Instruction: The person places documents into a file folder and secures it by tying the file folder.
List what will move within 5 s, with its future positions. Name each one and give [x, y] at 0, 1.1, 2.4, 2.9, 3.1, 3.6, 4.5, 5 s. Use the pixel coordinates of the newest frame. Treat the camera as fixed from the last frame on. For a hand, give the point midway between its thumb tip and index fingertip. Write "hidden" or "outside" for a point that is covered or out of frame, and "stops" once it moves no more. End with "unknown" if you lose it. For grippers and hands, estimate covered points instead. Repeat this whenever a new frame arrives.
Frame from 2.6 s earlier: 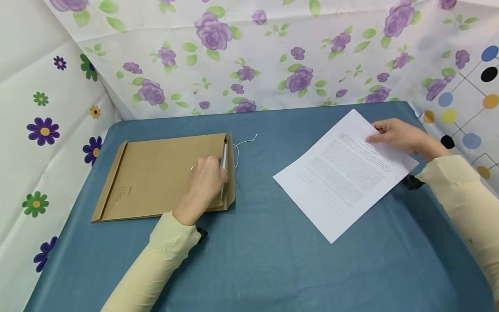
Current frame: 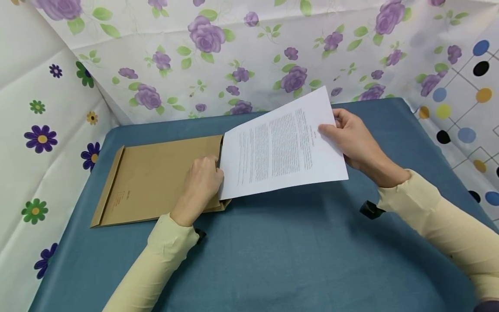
white printed document: [279, 147] [263, 156] [253, 160] [252, 161] [257, 162] [247, 162] [236, 164] [231, 165]
right hand: [314, 121] [295, 133] [281, 138] [284, 143] [287, 143] [269, 142] [240, 152] [229, 155]

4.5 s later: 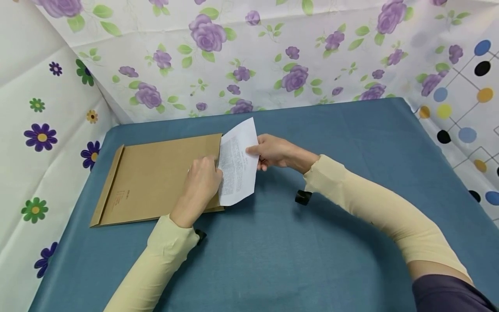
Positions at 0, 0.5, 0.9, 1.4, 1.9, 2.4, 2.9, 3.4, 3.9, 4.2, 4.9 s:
white printed document: [237, 163] [231, 164] [231, 166] [230, 170] [226, 168] [225, 170] [223, 167] [223, 165] hidden hidden hidden
left hand: [214, 165] [215, 167] [216, 167] [216, 165] [217, 165] [218, 165] [218, 164] [219, 165] [220, 168] [221, 174] [222, 172]
right hand: [241, 151] [230, 155] [231, 165] [228, 169] [224, 172] [224, 174] [222, 175] [223, 176] [240, 155] [233, 159] [229, 177]

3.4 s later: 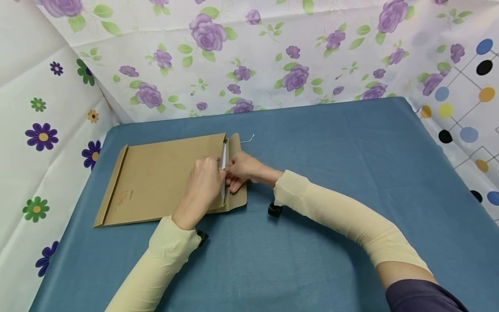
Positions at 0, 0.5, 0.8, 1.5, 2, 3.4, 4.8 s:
brown string-tie file folder: [167, 178] [167, 179] [167, 180] [167, 180] [167, 180] [167, 181] [230, 203]
left hand: [219, 164] [220, 168] [221, 174] [222, 172] [222, 170] [222, 174] [230, 132]
right hand: [223, 175] [240, 155] [233, 158] [229, 177] [224, 176] [222, 196] [280, 151]

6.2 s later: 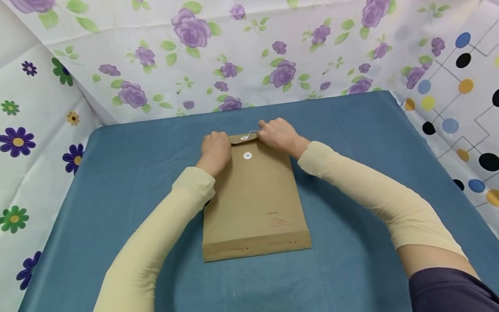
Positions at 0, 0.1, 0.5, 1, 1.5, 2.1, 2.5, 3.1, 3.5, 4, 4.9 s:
left hand: [221, 143] [220, 146] [222, 145] [235, 144] [232, 145] [235, 146] [236, 147] [234, 149] [233, 148] stops
right hand: [261, 133] [261, 135] [257, 140] [247, 138] [254, 148] [255, 156] [256, 163] [250, 168] [244, 166] [236, 152] [235, 140]

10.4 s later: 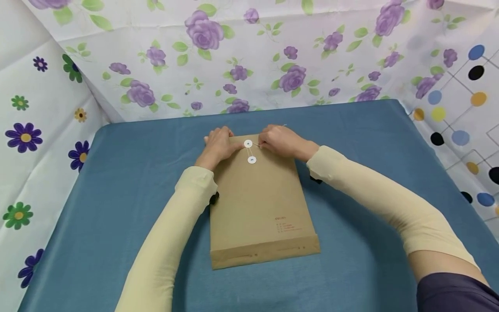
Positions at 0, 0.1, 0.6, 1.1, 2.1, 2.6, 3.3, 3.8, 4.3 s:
right hand: [258, 146] [260, 149] [262, 161] [255, 166] [245, 169] [243, 159] [246, 152] [253, 153] [256, 157]

